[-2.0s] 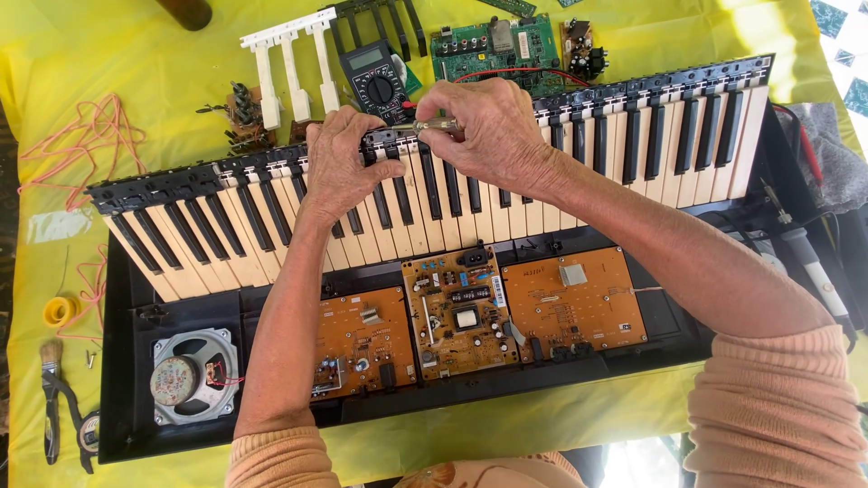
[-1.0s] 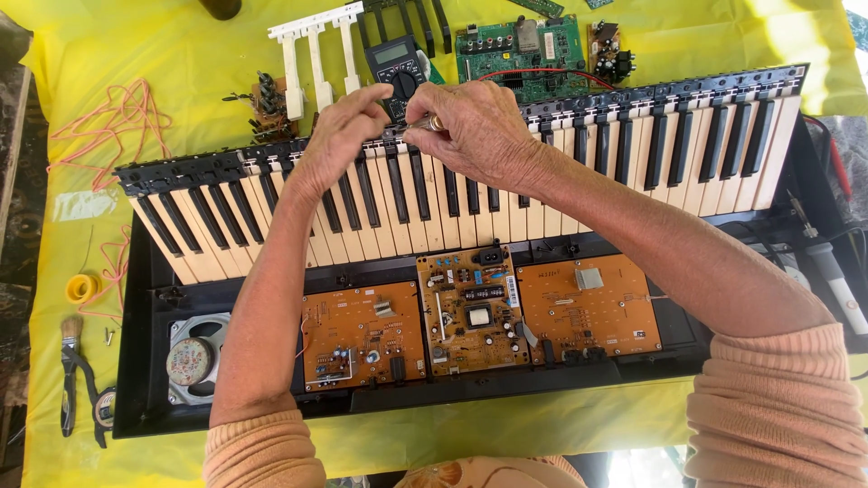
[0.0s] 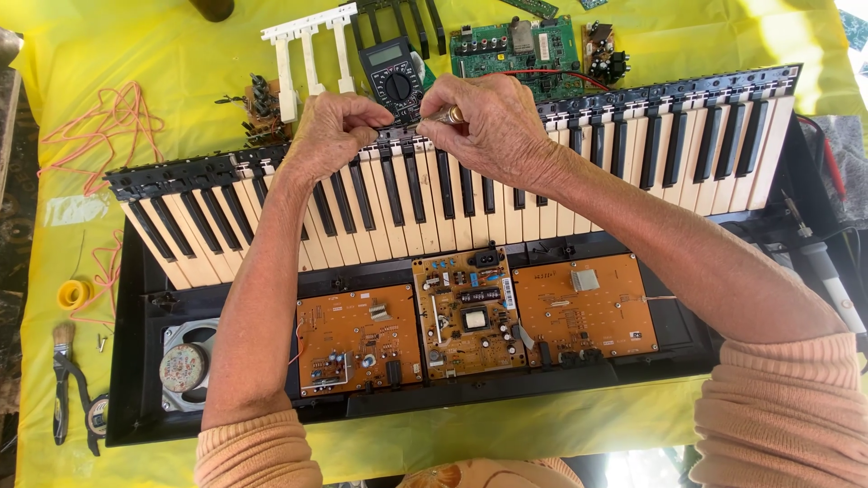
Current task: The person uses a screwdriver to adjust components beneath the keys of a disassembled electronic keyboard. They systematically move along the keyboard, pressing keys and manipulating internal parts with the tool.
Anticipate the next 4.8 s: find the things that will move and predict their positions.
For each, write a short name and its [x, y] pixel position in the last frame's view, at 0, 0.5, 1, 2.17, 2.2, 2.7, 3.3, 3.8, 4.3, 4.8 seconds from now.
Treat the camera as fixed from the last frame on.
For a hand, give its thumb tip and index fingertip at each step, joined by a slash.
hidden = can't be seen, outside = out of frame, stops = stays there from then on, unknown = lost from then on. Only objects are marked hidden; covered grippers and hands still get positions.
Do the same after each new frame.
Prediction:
small clear-handled screwdriver: [437, 119] [408, 127] [389, 138] [439, 118] [439, 118] [433, 124] [493, 161] [615, 223] [598, 223] [632, 212]
left hand: [372, 133]/[394, 118] [404, 148]/[408, 117] [383, 129]/[369, 134] [404, 133]/[401, 126] [404, 133]/[402, 125] [406, 131]/[404, 124] [404, 131]/[400, 120] stops
right hand: [424, 117]/[431, 115] [398, 131]/[417, 115] [380, 142]/[401, 120] [432, 122]/[449, 106] [433, 119]/[450, 106] [428, 132]/[448, 112] [470, 156]/[500, 135] [547, 243]/[551, 245] [551, 251]/[542, 243] [575, 225]/[576, 218]

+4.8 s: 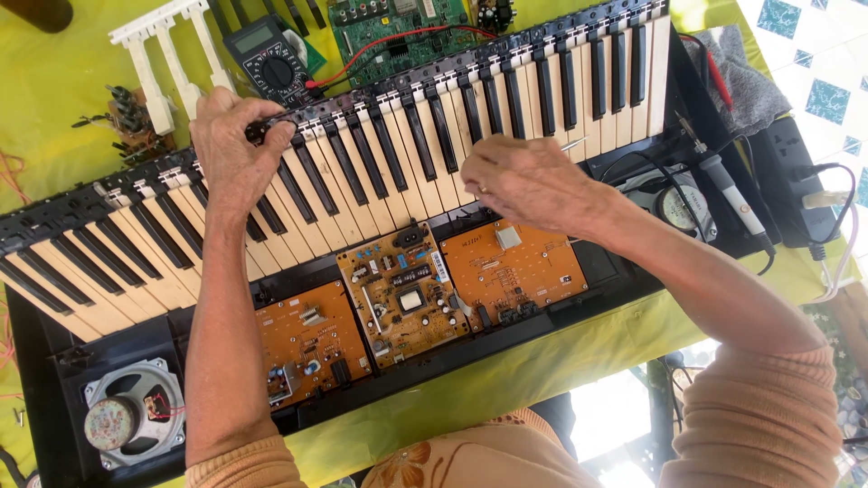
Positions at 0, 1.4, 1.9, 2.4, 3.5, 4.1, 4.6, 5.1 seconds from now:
small clear-handled screwdriver: [532, 163] [465, 75] [439, 78] [443, 79] [451, 83] [447, 91] [440, 100] [441, 99]
right hand: [482, 187]/[480, 179] [461, 83]/[467, 75] [434, 73]/[434, 71] [439, 77]/[441, 73] [444, 83]/[446, 78] [441, 93]/[445, 84] [431, 105]/[437, 96] [434, 104]/[437, 96]

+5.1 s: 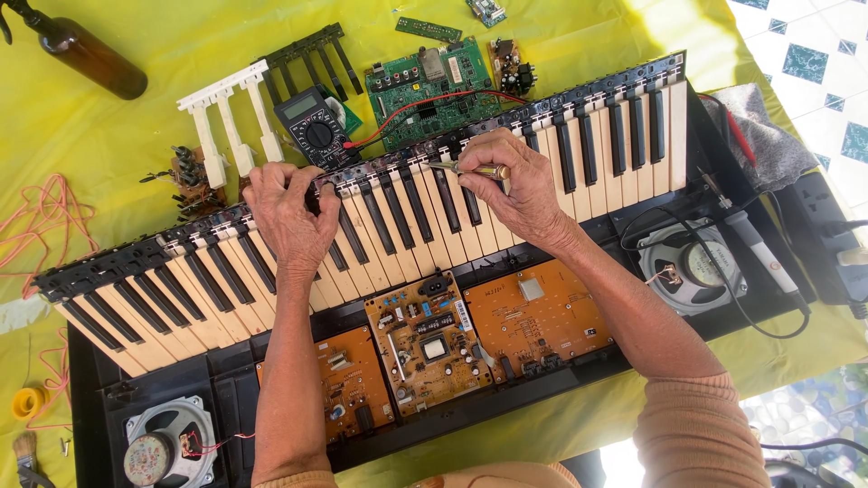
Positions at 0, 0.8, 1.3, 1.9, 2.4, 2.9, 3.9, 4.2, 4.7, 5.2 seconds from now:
small clear-handled screwdriver: [467, 168] [470, 159] [477, 158] [473, 169] [480, 164] [489, 156] [483, 159] stops
right hand: [460, 172]/[463, 165] [467, 163]/[472, 157] [471, 160]/[476, 154] [462, 174]/[469, 165] [468, 166]/[482, 160] [484, 150]/[494, 150] [475, 162]/[485, 154] [468, 167]/[476, 156] [475, 161]/[485, 150] [478, 165]/[484, 156]

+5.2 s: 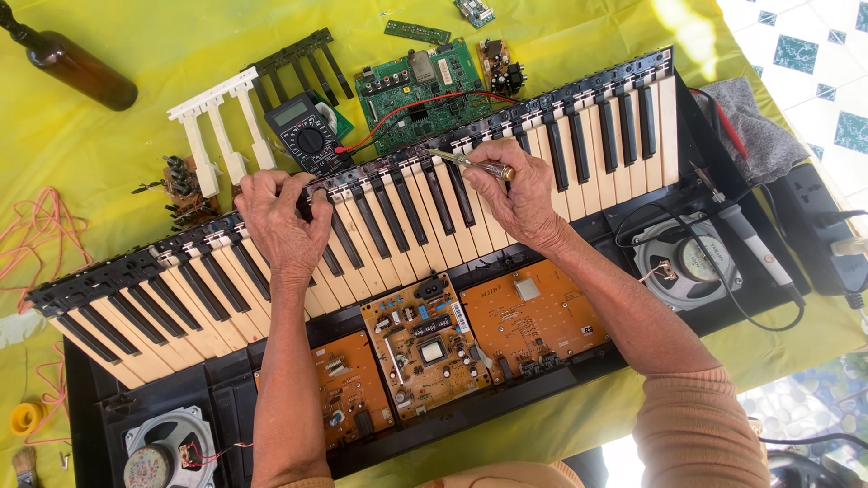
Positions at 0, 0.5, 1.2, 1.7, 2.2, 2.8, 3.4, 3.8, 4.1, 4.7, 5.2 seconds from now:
small clear-handled screwdriver: [471, 163] [471, 164] [509, 141] [504, 144] [498, 153] [528, 133] [534, 130] [517, 134] [503, 140] [524, 141] [510, 143]
right hand: [469, 168]/[474, 158] [467, 168]/[474, 158] [509, 135]/[512, 134] [505, 138]/[509, 137] [486, 149]/[496, 146] [527, 122]/[533, 125] [533, 120]/[537, 126] [509, 130]/[518, 129] [496, 130]/[506, 135] [526, 123]/[548, 148] [492, 134]/[499, 137]

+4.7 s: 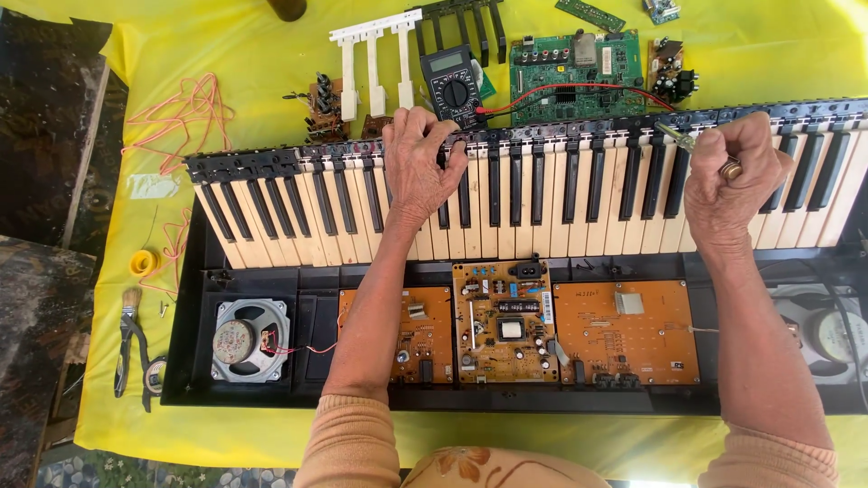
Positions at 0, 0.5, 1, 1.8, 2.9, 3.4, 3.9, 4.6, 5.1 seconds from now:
small clear-handled screwdriver: [698, 149] [685, 146] [708, 143] [698, 145] [634, 156] [633, 155] [602, 135] [560, 105] [559, 117]
left hand: [457, 145]/[454, 131] [459, 144]/[455, 135] [448, 135]/[459, 130] [450, 134]/[462, 128] [447, 137]/[460, 134] [446, 134]/[463, 132] [439, 136]/[460, 133] [444, 136]/[459, 134] [449, 128]/[455, 135]
right hand: [714, 129]/[721, 164] [668, 131]/[676, 136] [701, 134]/[705, 132] [695, 134]/[692, 136] [635, 161]/[632, 145] [633, 159]/[632, 145] [579, 130]/[593, 124] [540, 119]/[517, 110] [514, 140]/[489, 125]

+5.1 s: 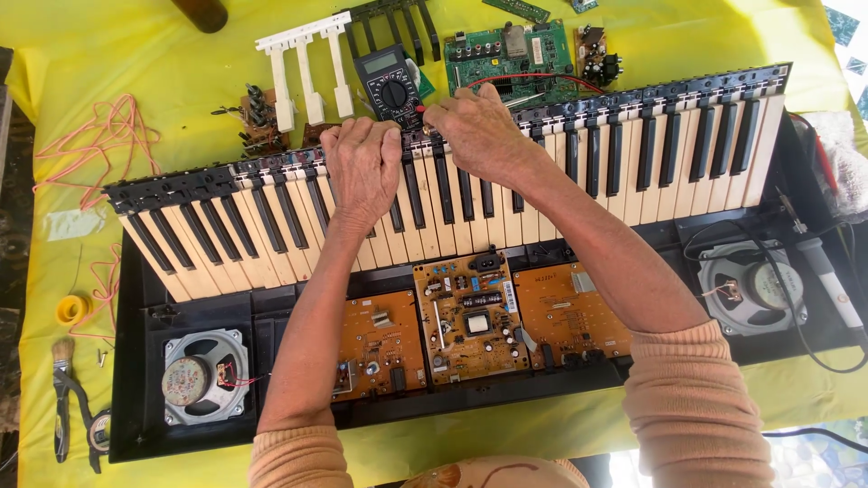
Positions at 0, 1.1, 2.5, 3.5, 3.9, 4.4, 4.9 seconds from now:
small clear-handled screwdriver: [499, 108] [467, 120] [457, 124] [472, 120] [561, 185] [587, 229] [580, 228]
left hand: [389, 129]/[398, 136] [370, 195]/[345, 135] [401, 153]/[388, 123] [423, 165]/[399, 134] [424, 178]/[404, 127] stops
right hand: [459, 136]/[431, 123] [447, 134]/[435, 125] [451, 135]/[432, 119] [468, 120]/[467, 123] [529, 192]/[518, 190] [549, 260]/[543, 246] [545, 250]/[538, 244]

